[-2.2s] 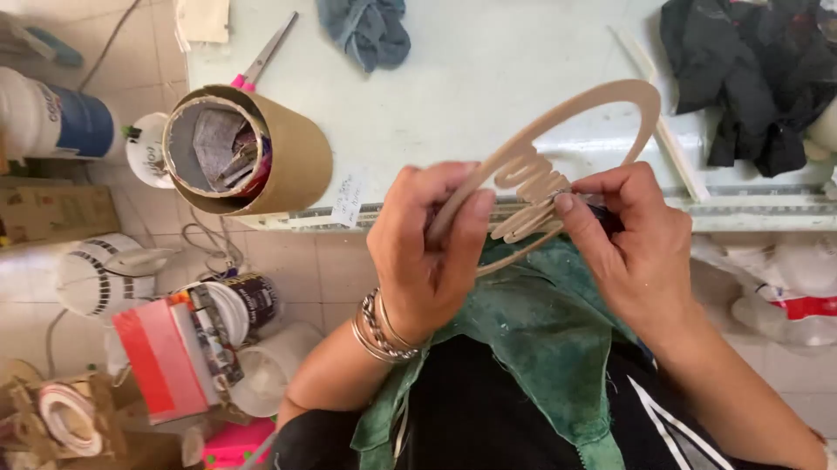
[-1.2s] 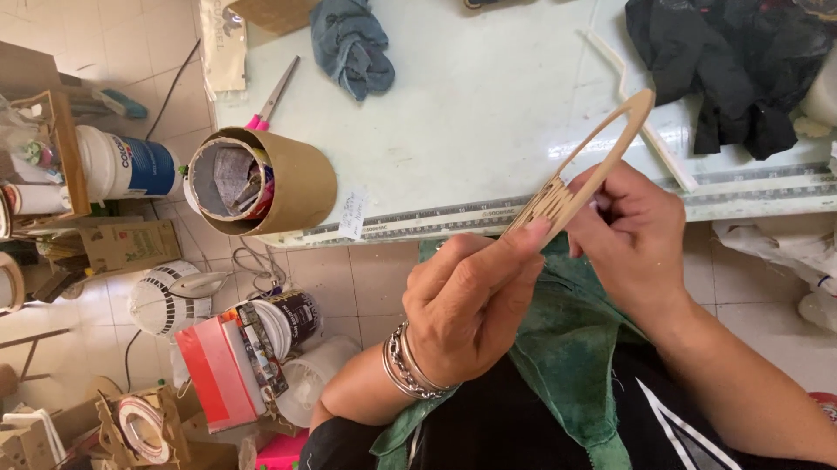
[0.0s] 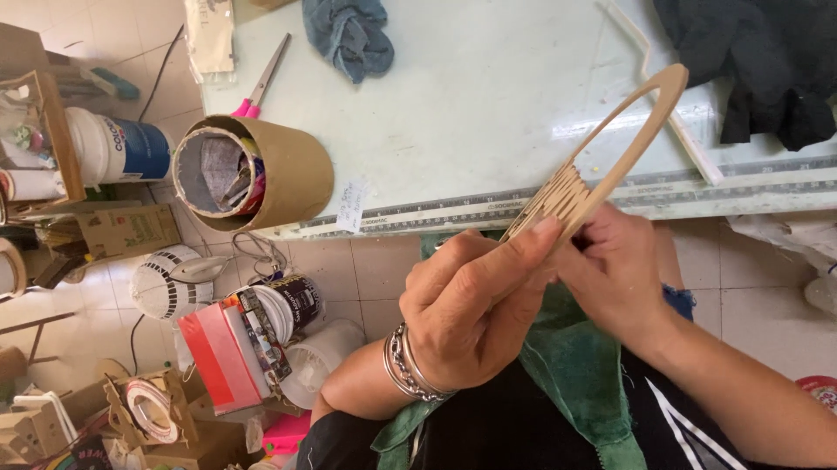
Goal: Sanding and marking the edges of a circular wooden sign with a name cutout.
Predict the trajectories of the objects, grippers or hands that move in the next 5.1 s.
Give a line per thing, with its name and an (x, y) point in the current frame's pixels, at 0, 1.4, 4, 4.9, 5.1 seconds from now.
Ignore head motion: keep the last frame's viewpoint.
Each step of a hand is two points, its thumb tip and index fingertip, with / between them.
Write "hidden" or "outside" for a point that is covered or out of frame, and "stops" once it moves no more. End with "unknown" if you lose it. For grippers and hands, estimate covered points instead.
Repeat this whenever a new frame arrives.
round wooden sign with name cutout: (575, 191) (571, 179) (578, 168) stops
left hand: (535, 259)/(535, 231) (530, 246)/(524, 218) (522, 235)/(518, 206) (522, 239)/(517, 214) (521, 240)/(516, 213)
right hand: (539, 229)/(560, 252) (582, 249)/(581, 230) (574, 209)/(561, 200) (565, 213)/(552, 219) (565, 213)/(552, 219)

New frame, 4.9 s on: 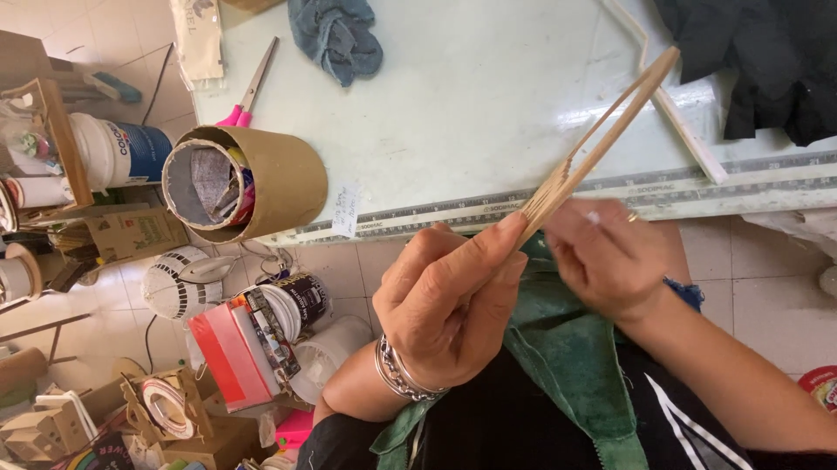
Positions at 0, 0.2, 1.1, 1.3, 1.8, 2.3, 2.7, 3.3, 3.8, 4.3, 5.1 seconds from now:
left hand: (511, 250)/(502, 226) (510, 251)/(501, 225) (505, 249)/(492, 218) (505, 247)/(496, 220) (502, 247)/(493, 221) (495, 252)/(482, 223) (495, 250)/(482, 222) (488, 253)/(474, 227) (501, 257)/(492, 235) (507, 262)/(500, 238) (500, 263)/(494, 245)
right hand: (561, 215)/(547, 221) (560, 215)/(547, 221) (552, 213)/(553, 212) (552, 212)/(553, 206) (550, 230)/(533, 222) (546, 228)/(538, 221) (545, 231)/(536, 227) (565, 218)/(563, 209) (577, 187)/(572, 171) (586, 191)/(563, 184) (589, 169)/(573, 158)

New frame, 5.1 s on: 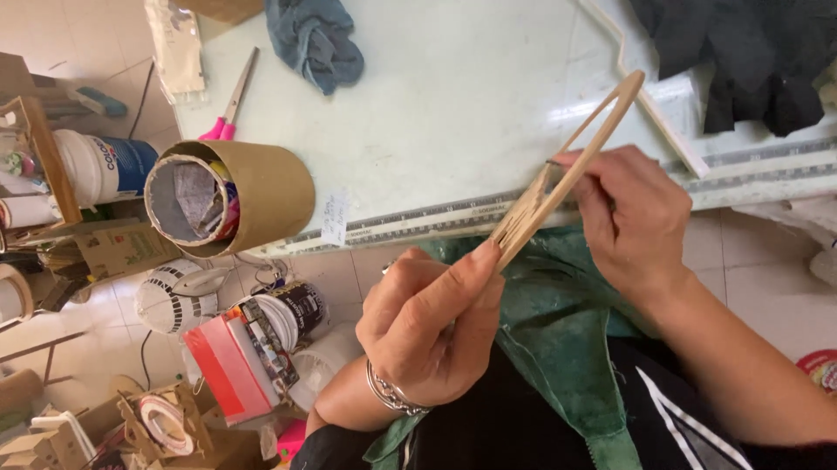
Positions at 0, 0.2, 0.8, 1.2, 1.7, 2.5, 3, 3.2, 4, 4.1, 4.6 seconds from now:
round wooden sign with name cutout: (547, 193) (541, 189) (545, 190) (550, 194) (547, 188) (543, 181) (551, 176) (555, 175) (550, 169) stops
small dark folded piece of sandpaper: (556, 163) (556, 163) (552, 165) (548, 167) (548, 166) (549, 166) (542, 158) (542, 159) (541, 150) stops
left hand: (487, 269)/(478, 253) (481, 270)/(471, 255) (489, 272)/(480, 251) (493, 271)/(489, 253) (489, 270)/(481, 250) (489, 267)/(475, 242) (507, 261)/(501, 234) (510, 263)/(505, 234) (512, 260)/(501, 232) (516, 257)/(506, 230) (516, 249)/(503, 224)
right hand: (574, 168)/(558, 159) (572, 175)/(560, 160) (566, 194)/(554, 189) (567, 176)/(553, 160) (584, 175)/(580, 173) (558, 167)/(569, 175) (558, 150)/(574, 179) (557, 159)/(569, 180) (558, 154)/(566, 167) (555, 155)/(570, 174) (561, 154)/(570, 177)

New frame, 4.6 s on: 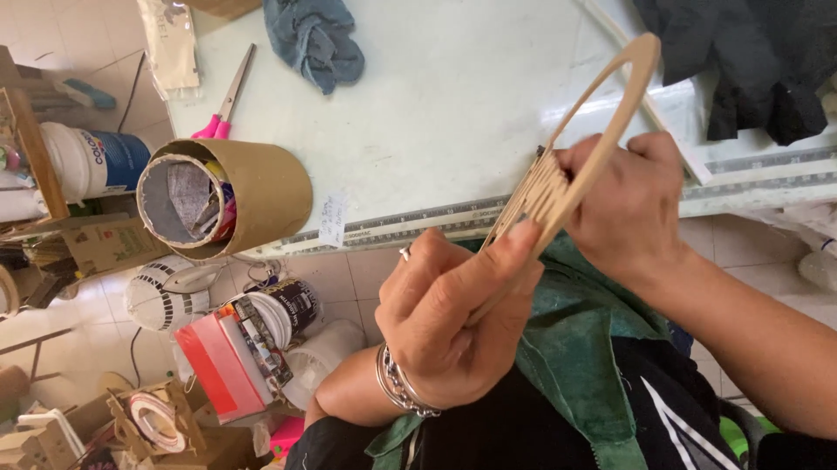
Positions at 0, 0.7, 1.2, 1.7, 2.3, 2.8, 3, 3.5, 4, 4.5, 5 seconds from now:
round wooden sign with name cutout: (560, 175) (530, 172) (538, 181) (540, 178) (543, 172) (529, 166) (527, 169) (516, 179) (509, 181) (497, 170) (473, 161)
left hand: (523, 258)/(511, 233) (494, 246)/(478, 219) (509, 253)/(495, 232) (513, 253)/(498, 229) (518, 243)/(500, 221) (493, 244)/(475, 218) (500, 245)/(475, 225) (489, 250)/(463, 233) (475, 252)/(451, 235) (431, 254)/(415, 243) (375, 255)/(366, 238)
right hand: (563, 159)/(571, 182) (541, 184)/(557, 209) (561, 217)/(550, 228) (549, 216)/(539, 212) (551, 203)/(548, 216) (552, 172)/(541, 188) (530, 226)/(525, 224) (523, 223)/(524, 225) (507, 231)/(496, 220) (501, 239)/(482, 237) (547, 195)/(538, 191)

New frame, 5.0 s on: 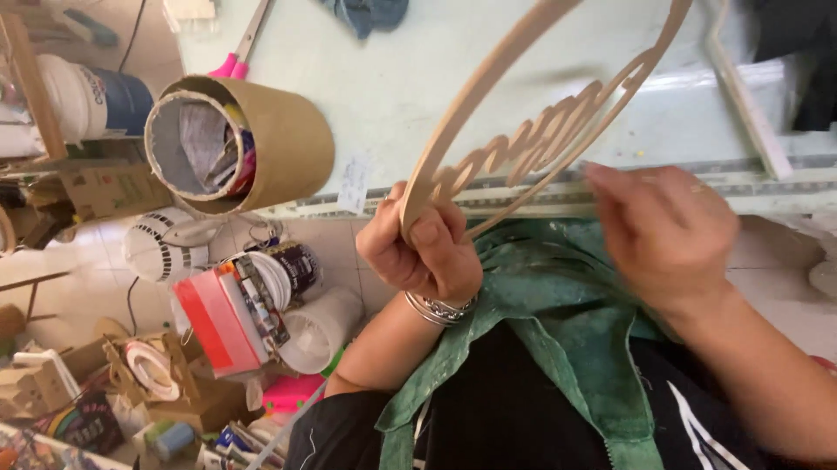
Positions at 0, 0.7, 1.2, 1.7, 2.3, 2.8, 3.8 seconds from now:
round wooden sign with name cutout: (549, 123) (532, 102) (594, 120) (601, 116) (604, 123) (614, 121) (603, 106)
left hand: (417, 224)/(410, 204) (381, 187)/(410, 194) (418, 218)/(426, 212) (433, 224)/(435, 216) (429, 223)/(434, 213) (453, 206)/(457, 193) (418, 211)/(443, 186)
right hand: (604, 173)/(595, 167) (590, 146)/(581, 143) (516, 207)/(511, 206) (556, 188)/(562, 195) (508, 212)/(507, 211) (521, 183)/(519, 188) (507, 186)/(499, 188)

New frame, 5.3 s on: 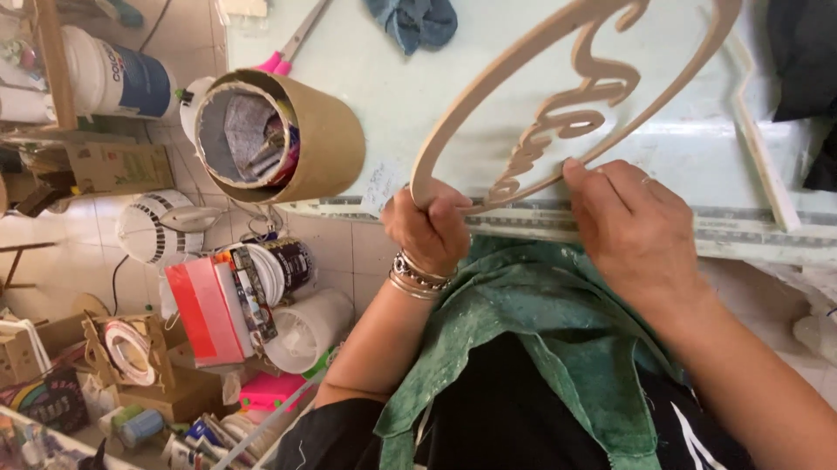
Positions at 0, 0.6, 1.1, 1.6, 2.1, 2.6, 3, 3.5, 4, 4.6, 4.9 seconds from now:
round wooden sign with name cutout: (578, 97) (633, 138) (632, 131) (634, 133) (606, 100) (598, 123) (562, 90) (560, 92) (570, 96) (580, 131) (566, 128)
small dark folded piece of sandpaper: (569, 162) hidden hidden hidden hidden (546, 207) (628, 165) (557, 211) (622, 178) (752, 137) (769, 114)
left hand: (432, 196)/(449, 203) (460, 223)/(461, 213) (459, 209)/(462, 202) (455, 211)/(457, 205) (447, 196)/(448, 203) (436, 199)/(411, 189) (440, 127)/(438, 162) (438, 127)/(437, 159) (438, 139)/(443, 164) (467, 156)/(440, 188) (448, 154)/(426, 185)
right hand: (575, 188)/(564, 178) (563, 202)/(564, 210) (545, 216)/(547, 224) (549, 210)/(550, 215) (567, 199)/(569, 205) (551, 220)/(542, 208) (625, 173)/(634, 187) (561, 222)/(558, 220) (623, 188)/(628, 187) (740, 123)/(745, 120) (749, 98)/(756, 97)

